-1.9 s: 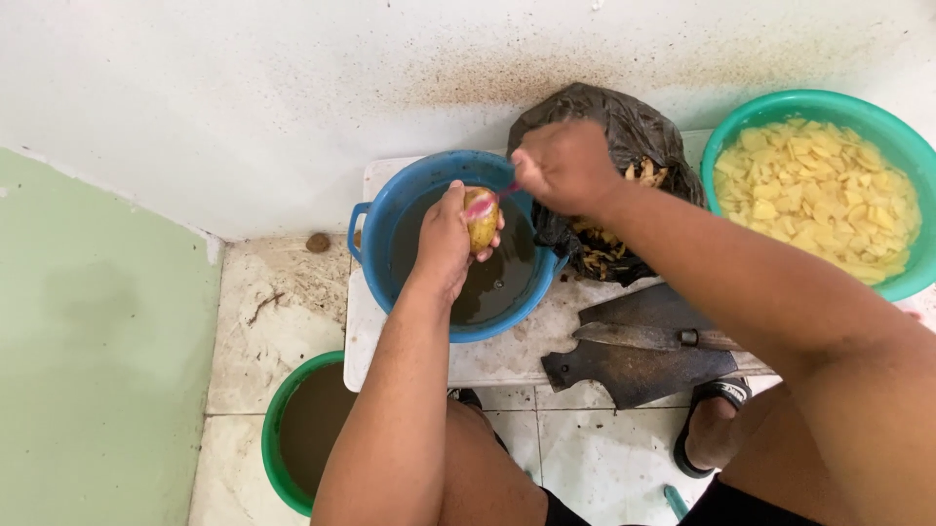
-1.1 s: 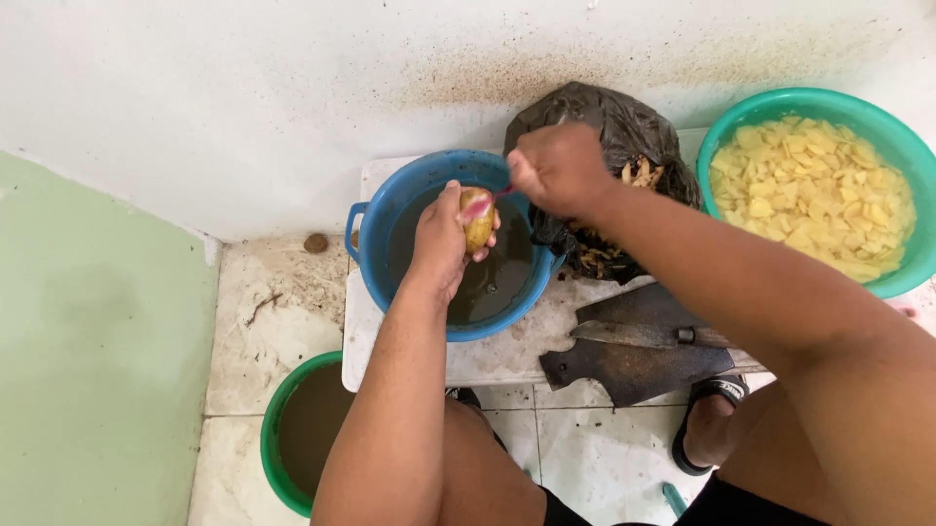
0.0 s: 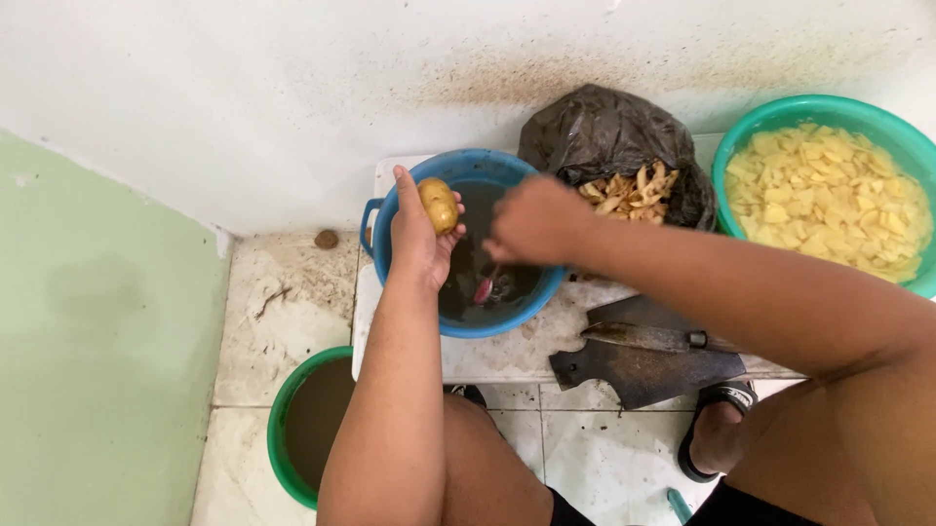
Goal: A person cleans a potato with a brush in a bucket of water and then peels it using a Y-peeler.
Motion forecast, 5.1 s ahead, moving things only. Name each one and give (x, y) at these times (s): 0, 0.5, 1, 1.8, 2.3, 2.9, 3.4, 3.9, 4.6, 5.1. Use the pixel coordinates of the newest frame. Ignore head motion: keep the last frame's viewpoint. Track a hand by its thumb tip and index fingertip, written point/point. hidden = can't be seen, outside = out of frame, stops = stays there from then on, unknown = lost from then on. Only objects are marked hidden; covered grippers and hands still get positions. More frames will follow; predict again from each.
yellow-brown whole potato: (437, 206) (474, 212) (467, 210) (482, 214) (489, 219) (487, 223) (493, 224) (481, 217) (444, 212) (472, 205)
pink-red toothbrush: (491, 278) (500, 190) (505, 194) (502, 188) (506, 197) (510, 182) (511, 183) (531, 165) (494, 214) (497, 202)
left hand: (393, 168)/(446, 188) (452, 171)/(490, 194) (444, 184)/(477, 195) (457, 182)/(494, 197) (469, 184)/(503, 205) (468, 187)/(501, 207) (476, 187)/(506, 209) (460, 181)/(495, 204) (409, 176)/(443, 197) (445, 174)/(474, 197)
right hand: (480, 245)/(534, 244) (513, 144)/(544, 164) (516, 147)/(544, 164) (513, 142)/(545, 163) (514, 152)/(546, 167) (522, 140)/(545, 162) (522, 148)/(549, 166) (553, 120)/(582, 146) (503, 170)/(545, 187) (510, 154)/(544, 176)

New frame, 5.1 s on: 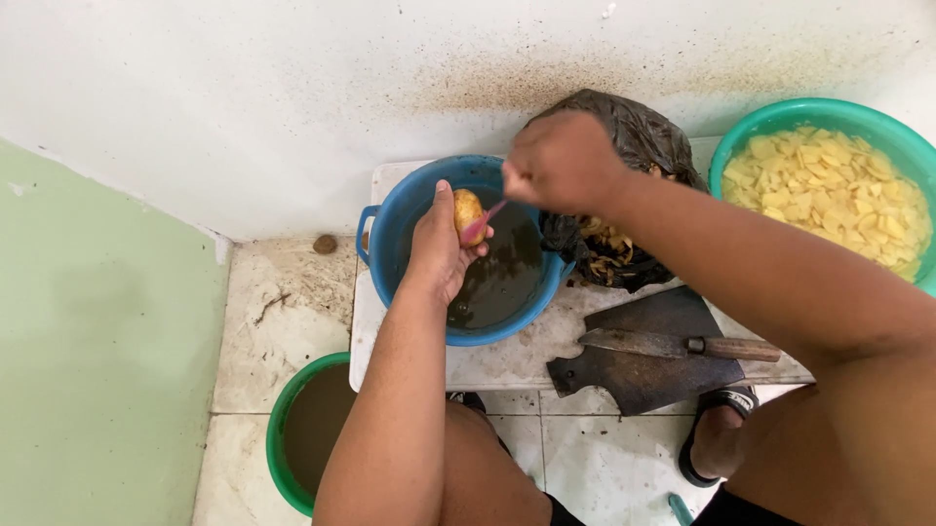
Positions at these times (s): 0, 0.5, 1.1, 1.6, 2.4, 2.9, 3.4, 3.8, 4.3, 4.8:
yellow-brown whole potato: (468, 215) (479, 224) (486, 230) (485, 229) (484, 227) (477, 228) (488, 231) (451, 199) (439, 205) (439, 199)
pink-red toothbrush: (493, 212) (500, 216) (503, 217) (505, 212) (501, 234) (517, 200) (513, 188) (521, 222) (532, 201) (518, 196)
left hand: (441, 184)/(471, 207) (457, 187)/(482, 210) (471, 194)/(488, 220) (471, 193)/(490, 220) (473, 191)/(488, 224) (461, 189)/(485, 212) (446, 184)/(502, 212) (478, 217)/(448, 167) (457, 219)/(439, 179) (465, 218)/(441, 178)
right hand: (505, 164)/(540, 186) (506, 174)/(537, 186) (509, 169)/(541, 177) (506, 173)/(545, 174) (509, 189)/(541, 202) (533, 148)/(558, 171) (528, 147)/(567, 164) (533, 215)/(580, 216) (559, 181)/(584, 209) (547, 173)/(572, 206)

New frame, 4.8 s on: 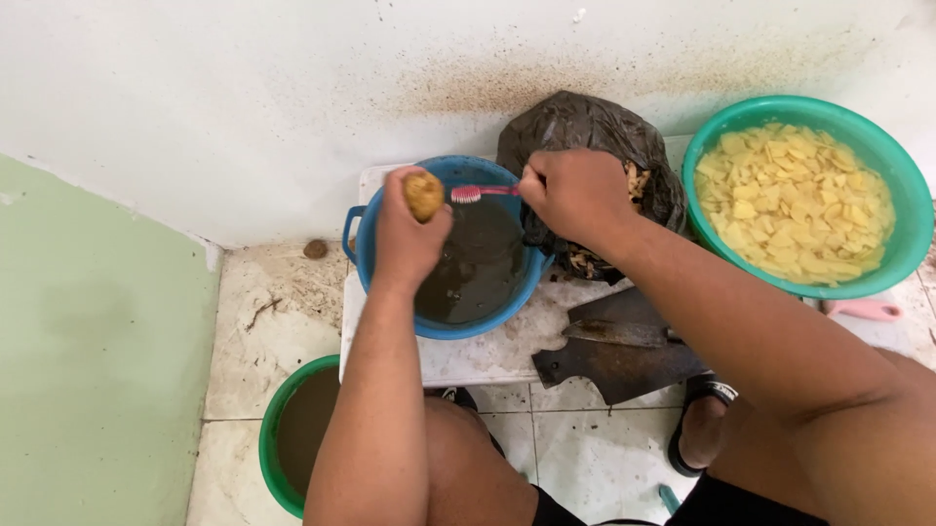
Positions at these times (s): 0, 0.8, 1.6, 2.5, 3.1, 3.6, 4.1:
yellow-brown whole potato: (423, 196) (425, 202) (414, 208) (416, 228) (441, 225) (437, 206) (416, 214)
pink-red toothbrush: (497, 190) (542, 284) (558, 294) stops
light pink Y-peeler: (854, 307) (854, 307) (854, 307) (718, 259) (631, 229) (633, 319) (670, 299)
left hand: (448, 213)/(423, 175) (456, 212)/(422, 185) (436, 203)/(431, 200) (385, 198)/(409, 206) (467, 227)/(439, 205) (454, 194)/(428, 184) (390, 183)/(410, 208)
right hand: (526, 167)/(550, 199) (557, 292)/(554, 294) (857, 312)/(848, 308) unknown

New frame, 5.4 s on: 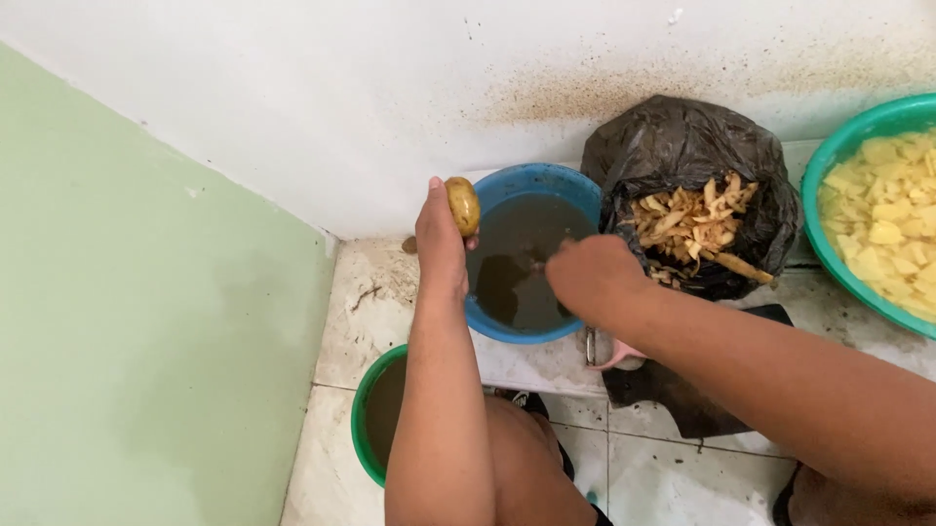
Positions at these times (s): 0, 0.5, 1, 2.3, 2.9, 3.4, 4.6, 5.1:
yellow-brown whole potato: (462, 206) (528, 254) (551, 239) (562, 233) (564, 234) (563, 237) (568, 241) (561, 237)
pink-red toothbrush: (541, 266) (582, 256) (593, 224) (590, 227) (596, 223) (600, 223) (582, 259) (591, 254)
left hand: (432, 177)/(464, 193) (527, 216)/(537, 248) (539, 204)/(564, 231) (541, 210)/(562, 216) (543, 216)/(564, 225) (545, 219)/(567, 228) (550, 217)/(568, 236) (539, 214)/(557, 238)
right hand: (576, 272)/(578, 284) (606, 249)/(613, 247) (604, 221)/(649, 239) (609, 221)/(643, 240) (611, 222)/(641, 238) (609, 221)/(645, 237) (595, 249)/(629, 248) (595, 246)/(632, 239)

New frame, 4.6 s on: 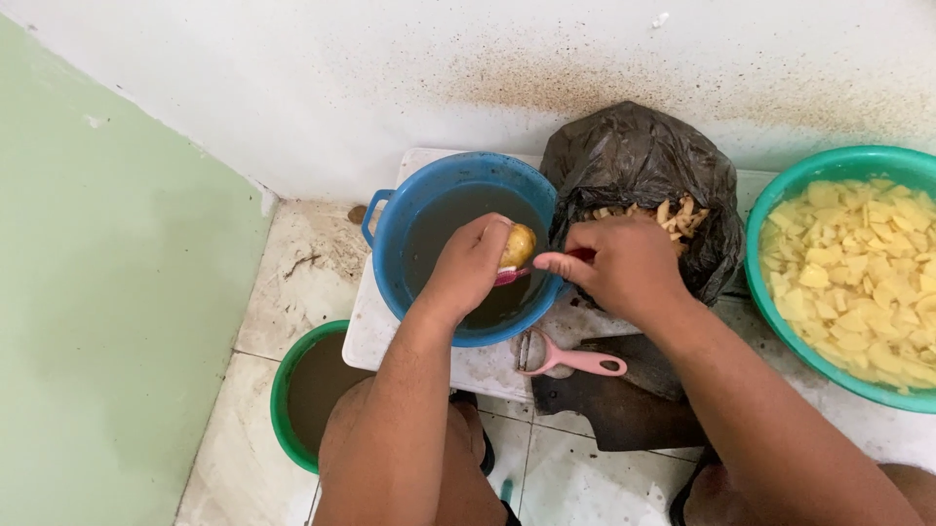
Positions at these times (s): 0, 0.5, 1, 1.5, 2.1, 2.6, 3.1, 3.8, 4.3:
pink-red toothbrush: (528, 269) (537, 265) (544, 263) (555, 253) (547, 262) (567, 241) (558, 251) (571, 246) (563, 248)
left hand: (501, 220)/(518, 241) (490, 215)/(506, 242) (501, 205)/(516, 234) (504, 205)/(518, 245) (505, 206)/(522, 243) (520, 211)/(539, 249) (515, 207)/(529, 244) (506, 207)/(511, 253) (514, 206)/(526, 241)
right hand: (542, 260)/(577, 263) (543, 257)/(581, 254) (551, 252)/(588, 240) (557, 241)/(592, 231) (564, 241)/(597, 231) (571, 233)/(608, 220) (563, 243)/(599, 228) (571, 245)/(605, 229) (559, 249)/(597, 230)

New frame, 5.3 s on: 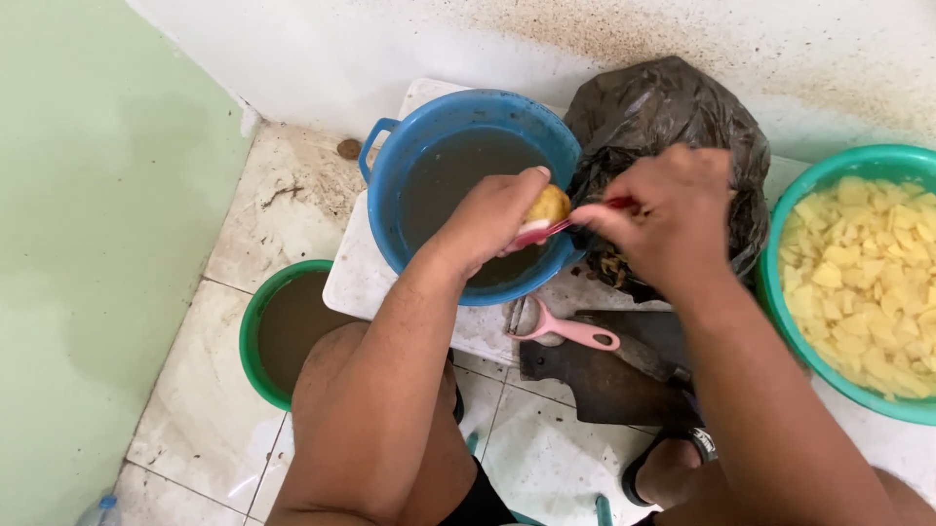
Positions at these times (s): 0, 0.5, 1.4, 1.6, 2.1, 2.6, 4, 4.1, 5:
yellow-brown whole potato: (544, 209) (535, 204) (479, 138) (471, 141) (492, 183) (491, 184) (512, 196) (524, 191) (459, 193)
pink-red toothbrush: (567, 222) (563, 224) (538, 228) (501, 256) (553, 184) (516, 193) (590, 216) (593, 211) (517, 243)
left hand: (543, 170)/(547, 211) (539, 163)/(537, 199) (467, 110)/(478, 133) (483, 104)/(473, 123) (481, 126)/(508, 182) (494, 133)/(511, 187) (529, 172)/(498, 211) (524, 159)/(494, 199) (485, 200)/(460, 174)
right hand: (579, 215)/(625, 197) (575, 207)/(613, 200) (558, 227)/(574, 229) (521, 240)/(538, 251) (560, 181)/(605, 182) (530, 184)/(570, 180) (628, 220)/(628, 214) (625, 218)/(633, 216) (533, 281)/(521, 248)

